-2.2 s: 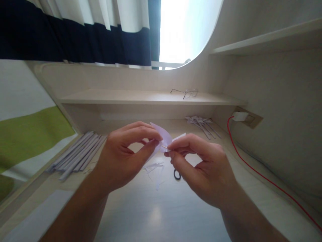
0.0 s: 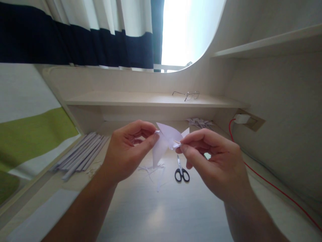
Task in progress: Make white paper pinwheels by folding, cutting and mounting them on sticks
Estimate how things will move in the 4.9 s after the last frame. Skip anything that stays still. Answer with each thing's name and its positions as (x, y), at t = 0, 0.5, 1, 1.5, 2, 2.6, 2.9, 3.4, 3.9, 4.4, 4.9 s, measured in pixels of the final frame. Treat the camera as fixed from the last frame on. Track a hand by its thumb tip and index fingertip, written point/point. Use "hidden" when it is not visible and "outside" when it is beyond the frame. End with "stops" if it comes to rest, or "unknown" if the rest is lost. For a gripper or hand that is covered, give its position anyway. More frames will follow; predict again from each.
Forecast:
white paper pinwheel: (168, 139) (168, 139) (167, 138) (168, 139) (165, 141) (170, 159) (168, 164) (165, 167) (163, 169) (168, 176) (169, 177)
left hand: (159, 137)/(158, 133) (156, 141)/(158, 137) (155, 139)/(160, 134) (154, 140)/(158, 135) (151, 137)/(158, 133) (172, 193)/(173, 168) (172, 184)/(172, 170) (171, 181)/(171, 174) (168, 184)/(167, 179) (164, 192)/(168, 191) (164, 187)/(167, 184)
right hand: (183, 147)/(180, 146) (185, 151)/(183, 148) (187, 150)/(183, 148) (185, 149)/(182, 147) (179, 148)/(180, 147) (178, 171)/(180, 167) (178, 177)/(174, 174) (173, 180)/(170, 176) (176, 173)/(176, 169) (172, 174)/(169, 174) (174, 170)/(171, 170)

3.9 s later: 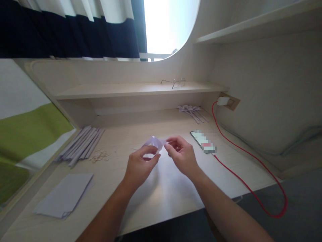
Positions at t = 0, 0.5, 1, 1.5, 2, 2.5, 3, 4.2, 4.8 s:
white paper pinwheel: (155, 144) (159, 149) (161, 150) (157, 151) (154, 152) (154, 157) stops
left hand: (159, 154)/(159, 152) (157, 160)/(161, 159) (158, 158)/(160, 155) (151, 154)/(155, 153) (145, 155)/(150, 154) (147, 159)/(150, 160) (145, 158)/(149, 158) (147, 159)/(150, 158) (148, 159)/(150, 157)
right hand: (165, 145)/(165, 143) (163, 147)/(160, 148) (164, 145)/(163, 145) (164, 150)/(164, 145) (168, 142)/(170, 144) (164, 152)/(160, 156) (164, 154)/(162, 155) (164, 152)/(163, 151) (164, 153)/(164, 150)

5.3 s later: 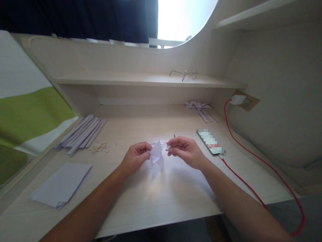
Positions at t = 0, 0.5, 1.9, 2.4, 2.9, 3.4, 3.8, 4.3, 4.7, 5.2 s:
white paper pinwheel: (156, 153) (158, 150) (154, 152) (143, 151) (138, 157) (137, 160) (137, 162) stops
black-handled scissors: hidden hidden (180, 149) (178, 149) (179, 165) (178, 168) (178, 170) stops
left hand: (149, 155)/(152, 154) (146, 155)/(151, 155) (144, 153)/(148, 154) (132, 151)/(135, 155) (131, 154)/(133, 160) (132, 155)/(131, 161) stops
right hand: (168, 151)/(167, 146) (168, 151)/(166, 143) (181, 151)/(182, 153) (176, 156)/(180, 153) (177, 176)/(183, 170) (178, 180)/(184, 176) (179, 183)/(184, 178) (180, 184)/(185, 180) stops

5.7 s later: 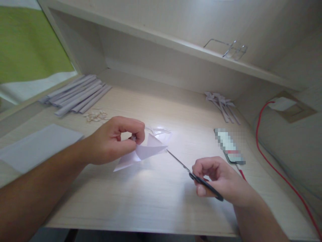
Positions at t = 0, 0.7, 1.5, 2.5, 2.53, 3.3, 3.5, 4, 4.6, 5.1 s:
white paper pinwheel: (143, 151) (143, 152) (144, 146) (201, 109) (204, 105) (227, 42) (225, 43) (215, 51) (220, 52) (211, 57)
black-handled scissors: (194, 175) (194, 177) (194, 171) (221, 142) stops
left hand: (136, 140)/(134, 149) (136, 141)/(133, 149) (135, 138)/(134, 144) (175, 116)/(187, 118) (178, 112)/(191, 114) (206, 93)/(233, 63) (207, 94)/(233, 68) (209, 101)/(230, 71) (195, 47)/(197, 42) (193, 48)/(191, 44)
right hand: (192, 195)/(197, 186) (193, 196)/(197, 187) (189, 180)/(198, 178) (230, 98)/(225, 90) (238, 92)/(235, 84) (240, 55)/(243, 52) (243, 56)/(250, 49) (229, 63)/(229, 61) (233, 68)/(233, 71) (225, 78)/(225, 76)

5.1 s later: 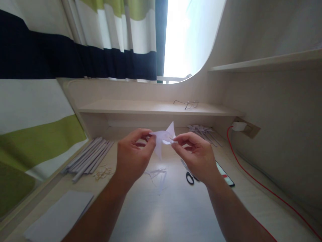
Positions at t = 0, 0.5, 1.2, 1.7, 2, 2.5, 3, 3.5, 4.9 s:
white paper pinwheel: (164, 137) (164, 144) (166, 143) (168, 144) (169, 146) (166, 147) (168, 148) stops
left hand: (155, 137)/(154, 134) (159, 143)/(160, 142) (160, 141)/(160, 141) (161, 144)/(165, 143) (163, 151)/(170, 151) (164, 151)/(169, 151) (165, 152)/(175, 152) (168, 153)/(177, 153) (167, 154)/(169, 153)
right hand: (173, 144)/(173, 142) (170, 152)/(166, 142) (169, 149)/(170, 148) (171, 152)/(170, 151) (172, 151)/(172, 151) (171, 154)/(170, 154) (173, 155)/(171, 156) (173, 156)/(171, 156) (178, 156)/(175, 155)

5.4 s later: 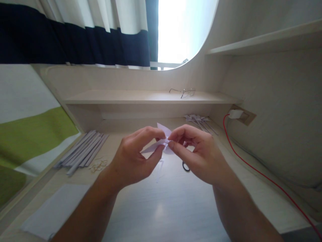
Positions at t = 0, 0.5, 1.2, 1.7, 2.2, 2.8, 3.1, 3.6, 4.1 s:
white paper pinwheel: (164, 140) (167, 132) (171, 130) (170, 129) (169, 131) (168, 132) (167, 133) (166, 137) (170, 135)
left hand: (163, 146)/(168, 140) (161, 145)/(160, 129) (162, 140)/(160, 126) (165, 140)/(164, 128) (168, 141)/(167, 128) (165, 137)/(164, 128) (165, 137)/(164, 128) (160, 132)/(163, 127) (161, 137)/(161, 129)
right hand: (170, 144)/(169, 143) (181, 130)/(182, 129) (183, 129)/(185, 127) (177, 134)/(180, 132) (176, 136)/(176, 136) (176, 139)/(175, 137) (177, 137)/(174, 137) (178, 140)/(173, 138) (179, 143)/(176, 145)

